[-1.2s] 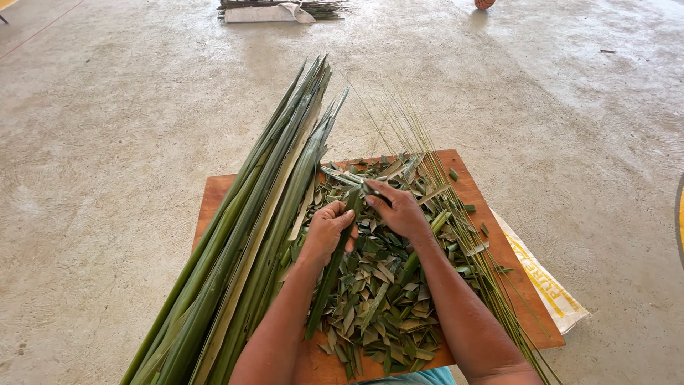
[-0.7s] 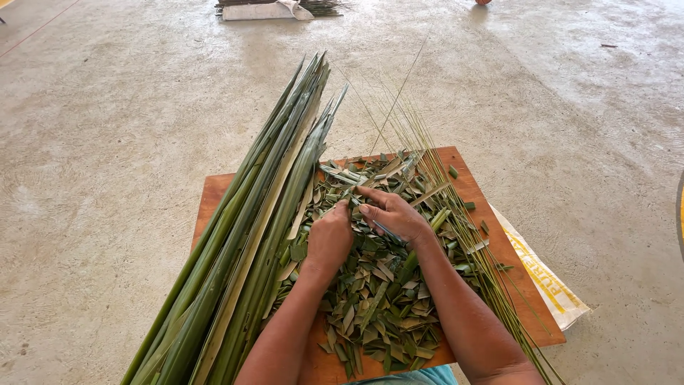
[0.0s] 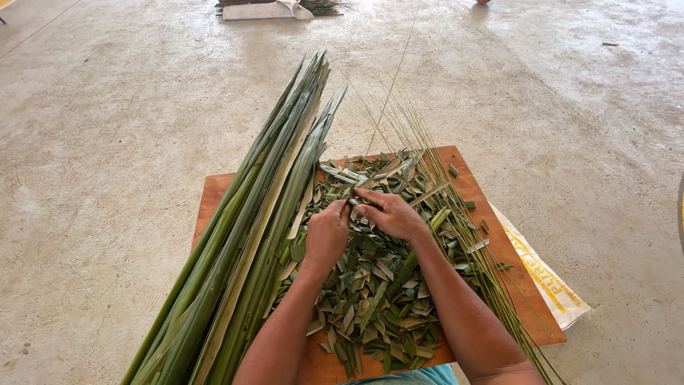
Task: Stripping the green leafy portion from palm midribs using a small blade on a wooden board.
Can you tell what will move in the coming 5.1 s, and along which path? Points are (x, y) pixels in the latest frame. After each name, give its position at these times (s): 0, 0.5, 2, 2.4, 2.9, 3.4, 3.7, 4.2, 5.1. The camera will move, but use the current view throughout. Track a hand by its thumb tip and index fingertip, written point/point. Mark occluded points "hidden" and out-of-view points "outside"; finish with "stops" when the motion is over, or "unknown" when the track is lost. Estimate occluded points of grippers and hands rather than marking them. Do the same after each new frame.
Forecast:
small knife: (360, 205) (372, 199) (373, 199) (382, 220) (374, 226) (362, 206) (363, 203) (383, 222) (371, 202)

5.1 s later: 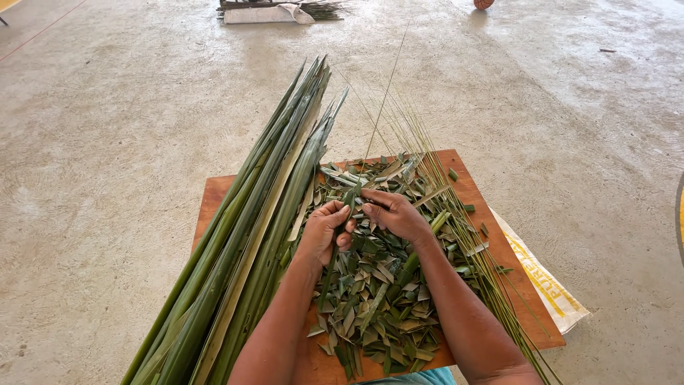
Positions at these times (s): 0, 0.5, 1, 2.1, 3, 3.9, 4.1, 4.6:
small knife: (373, 203) (381, 189) (379, 226) (362, 204) (384, 217) hidden hidden (383, 236)
left hand: (347, 206)/(345, 212) (352, 209)/(355, 214) (346, 210)/(344, 204) (342, 208)/(340, 204) (340, 202)/(347, 207) (347, 221)/(342, 212) (349, 223)/(343, 212) (349, 226)/(340, 220)
right hand: (364, 207)/(360, 191) (373, 194)/(374, 175) (361, 209)/(357, 190) (355, 212)/(355, 188) (370, 197)/(360, 185) (357, 217)/(360, 204) (357, 214)/(360, 207) (367, 197)/(363, 189)

